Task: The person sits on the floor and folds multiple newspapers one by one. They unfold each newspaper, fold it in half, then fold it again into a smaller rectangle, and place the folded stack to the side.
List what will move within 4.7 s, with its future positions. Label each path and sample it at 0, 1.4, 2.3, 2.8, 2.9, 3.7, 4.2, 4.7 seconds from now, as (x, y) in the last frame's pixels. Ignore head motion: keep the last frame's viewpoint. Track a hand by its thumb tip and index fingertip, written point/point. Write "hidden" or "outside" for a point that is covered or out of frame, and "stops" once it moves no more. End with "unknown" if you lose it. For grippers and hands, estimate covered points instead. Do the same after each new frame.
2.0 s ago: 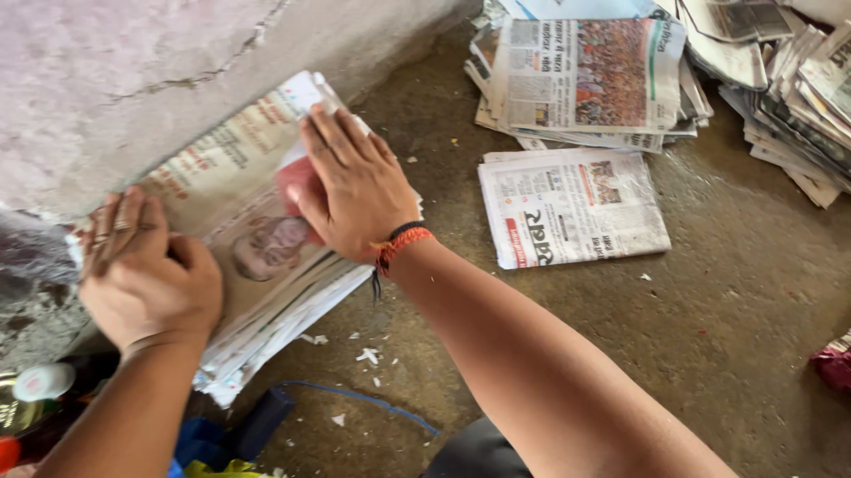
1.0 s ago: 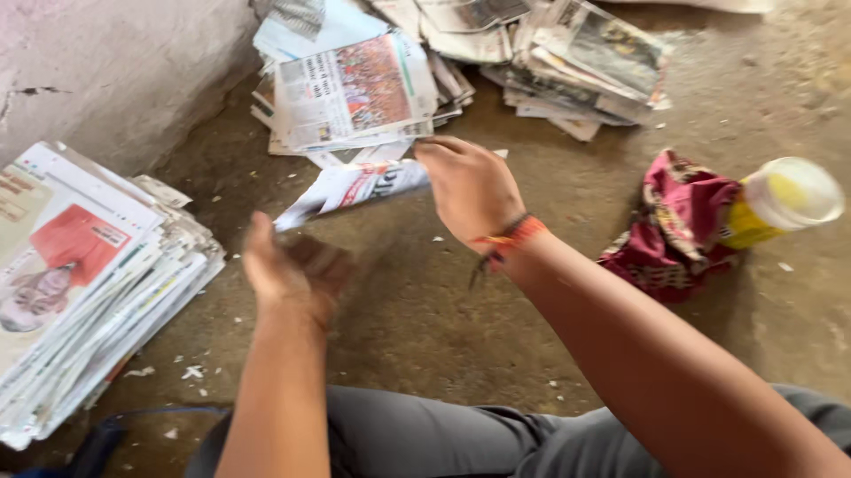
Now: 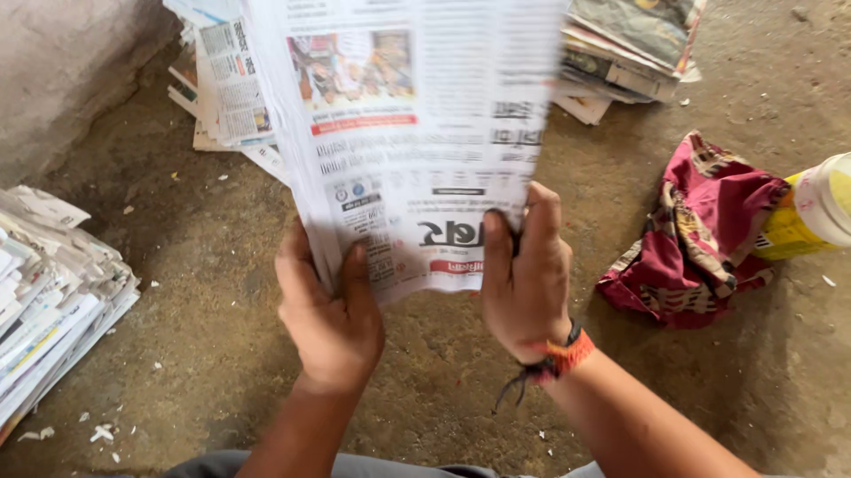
newspaper with Raider motorcycle ad: (406, 139) (401, 231) (423, 266) (421, 271) (419, 273) (377, 306) (341, 183) (379, 215)
left hand: (357, 256)/(326, 229) (409, 251)/(367, 240) (417, 339)/(396, 265) (413, 343)/(395, 263) (418, 344)/(394, 268) (343, 245)/(303, 220) (279, 207)/(281, 198) (271, 208)/(264, 212)
right hand: (493, 225)/(501, 207) (455, 242)/(438, 246) (475, 265)/(493, 214) (478, 265)/(499, 220) (477, 265)/(503, 218) (403, 345)/(420, 267) (494, 191)/(496, 169) (508, 192)/(499, 183)

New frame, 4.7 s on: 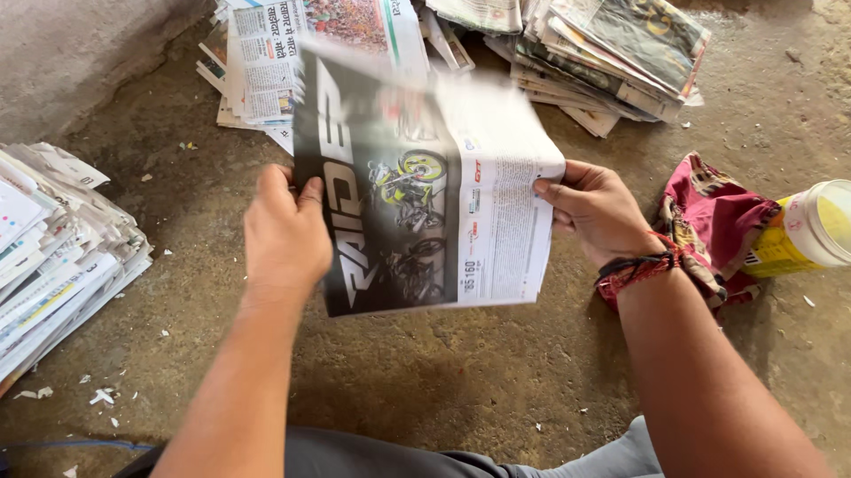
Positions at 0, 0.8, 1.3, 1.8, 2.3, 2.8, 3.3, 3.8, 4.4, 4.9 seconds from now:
newspaper with Raider motorcycle ad: (425, 193) (457, 216) (446, 180) (443, 243) (447, 252) (458, 246) (479, 247) (486, 240) (473, 238) (471, 237)
left hand: (315, 179)/(305, 182) (363, 222)/(361, 175) (352, 210)/(336, 175) (328, 189)/(339, 198) (363, 237)/(339, 230) (354, 223)/(356, 242) (390, 257)/(396, 256) (398, 280)/(407, 277) (402, 275)/(387, 284) (412, 267)/(393, 210)
right hand: (540, 186)/(532, 176) (557, 172)/(555, 128) (533, 189)/(533, 153) (528, 191)/(516, 193) (488, 224)/(508, 193) (426, 276)/(401, 246) (432, 268)/(409, 236) (437, 267)/(413, 230) (417, 266)/(419, 212) (428, 245)/(429, 199)

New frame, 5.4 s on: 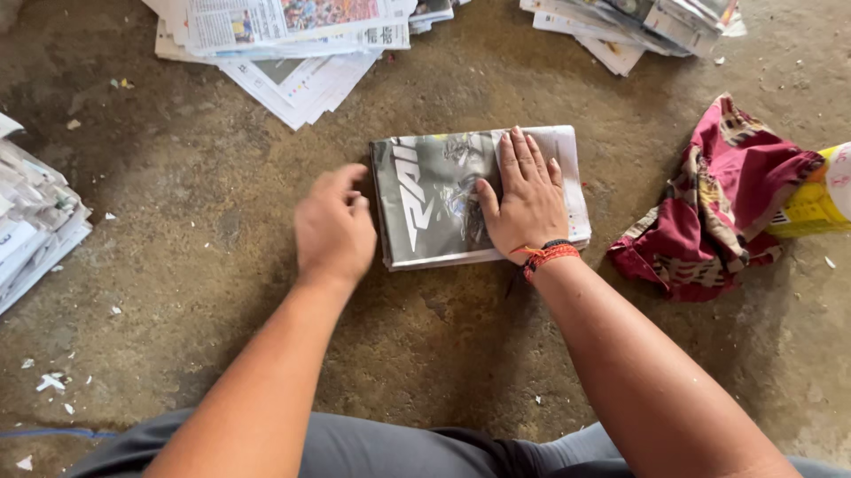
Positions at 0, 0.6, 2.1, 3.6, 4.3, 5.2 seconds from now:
newspaper with Raider motorcycle ad: (479, 197) (452, 218) (470, 199) (468, 195) (474, 202) (436, 191)
left hand: (363, 197)/(362, 171) (387, 200)/(407, 190) (369, 219)/(374, 220) (443, 251)/(421, 179) (441, 250)/(393, 184) (347, 157)/(330, 163)
right hand: (480, 184)/(507, 136) (497, 130)/(486, 114) (586, 140)/(535, 138) (415, 198)/(422, 138) (483, 142)/(499, 93) (539, 121)/(540, 128)

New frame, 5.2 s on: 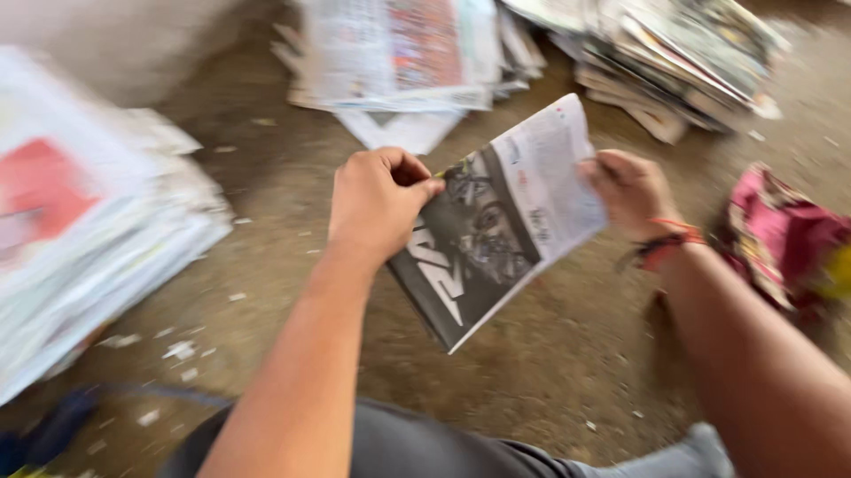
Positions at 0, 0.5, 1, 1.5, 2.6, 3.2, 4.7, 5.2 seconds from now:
newspaper with Raider motorcycle ad: (495, 219) (201, 125) (57, 218) (108, 228) (101, 211) stops
Hindi newspaper with yellow ad and torn masthead: hidden hidden hidden hidden hidden hidden (334, 77) (468, 173)
folded newspaper with crowd photo: (396, 46) (396, 46) (396, 46) (396, 46) (396, 46) (396, 46) (302, 22) (404, 73)
left hand: (433, 185)/(418, 189) outside outside outside outside outside (349, 122)/(357, 127) (407, 138)/(391, 149)
right hand: (582, 167)/(583, 173) (245, 25)/(275, 52) (15, 145)/(36, 109) outside outside (64, 210)/(70, 139) (373, 65)/(387, 66) (526, 162)/(519, 159)

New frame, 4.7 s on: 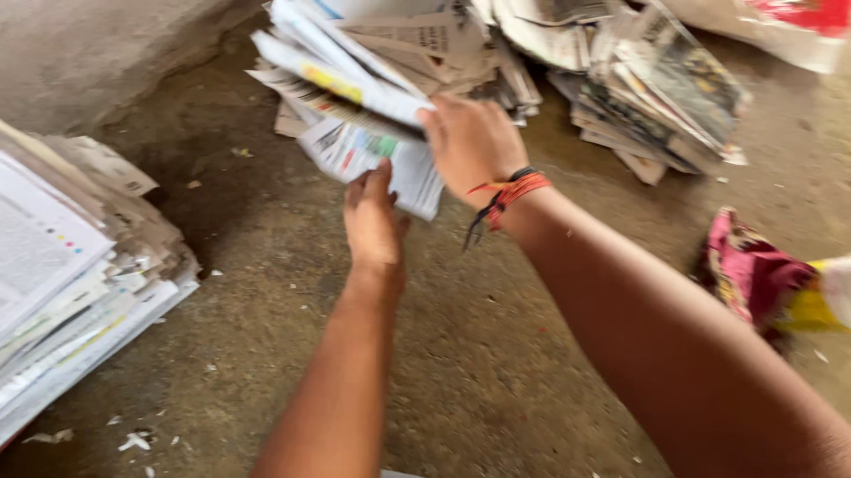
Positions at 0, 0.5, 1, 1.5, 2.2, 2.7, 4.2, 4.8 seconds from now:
Hindi newspaper with yellow ad and torn masthead: (366, 113) (510, 235) (508, 270) (481, 229) (541, 245) (549, 234) (544, 267) (562, 243)
folded newspaper with crowd photo: (359, 60) (428, 130) (485, 188) stops
left hand: (379, 167)/(379, 166) (447, 192)/(418, 196) (486, 270)/(447, 243) (449, 224)/(446, 218) (524, 225)/(513, 186) (486, 267)/(475, 242) (503, 279)/(504, 264) (515, 284)/(519, 259)
right hand: (419, 109)/(430, 108) (581, 232)/(565, 222) (561, 327)/(568, 314) (536, 325)/(538, 292) (619, 267)/(592, 261) (629, 277)/(606, 264) (621, 280)/(595, 268) (627, 270)/(638, 234)

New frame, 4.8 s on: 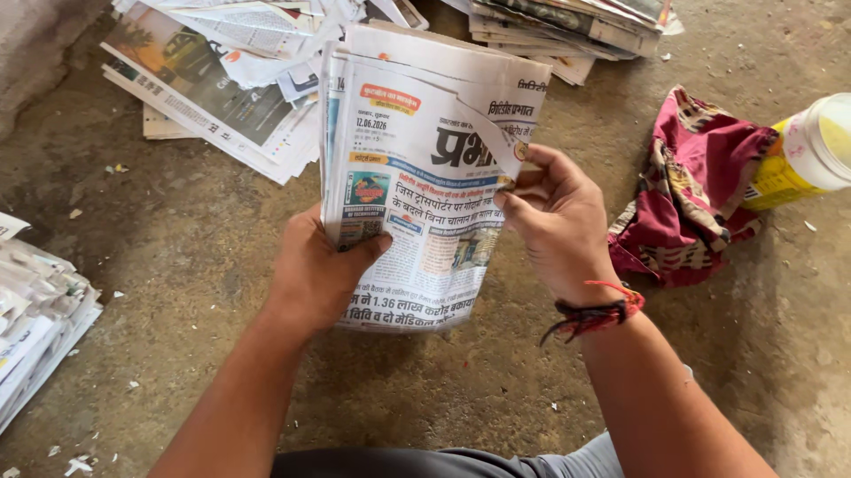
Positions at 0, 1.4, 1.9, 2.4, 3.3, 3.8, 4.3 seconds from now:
Hindi newspaper with yellow ad and torn masthead: (425, 186) (441, 247) (443, 238) (441, 230) (447, 297) (444, 285) (433, 291)
left hand: (387, 242)/(388, 214) (363, 273)/(340, 268) (381, 304)/(320, 273) (359, 254)/(354, 255) (338, 384)/(329, 359) (463, 326)/(443, 253) (442, 302)/(433, 220)
right hand: (500, 196)/(508, 154) (524, 213)/(520, 214) (523, 224)/(516, 224) (510, 231)/(506, 232) (431, 304)/(445, 231) (474, 261)/(490, 214) (480, 247)/(476, 228)

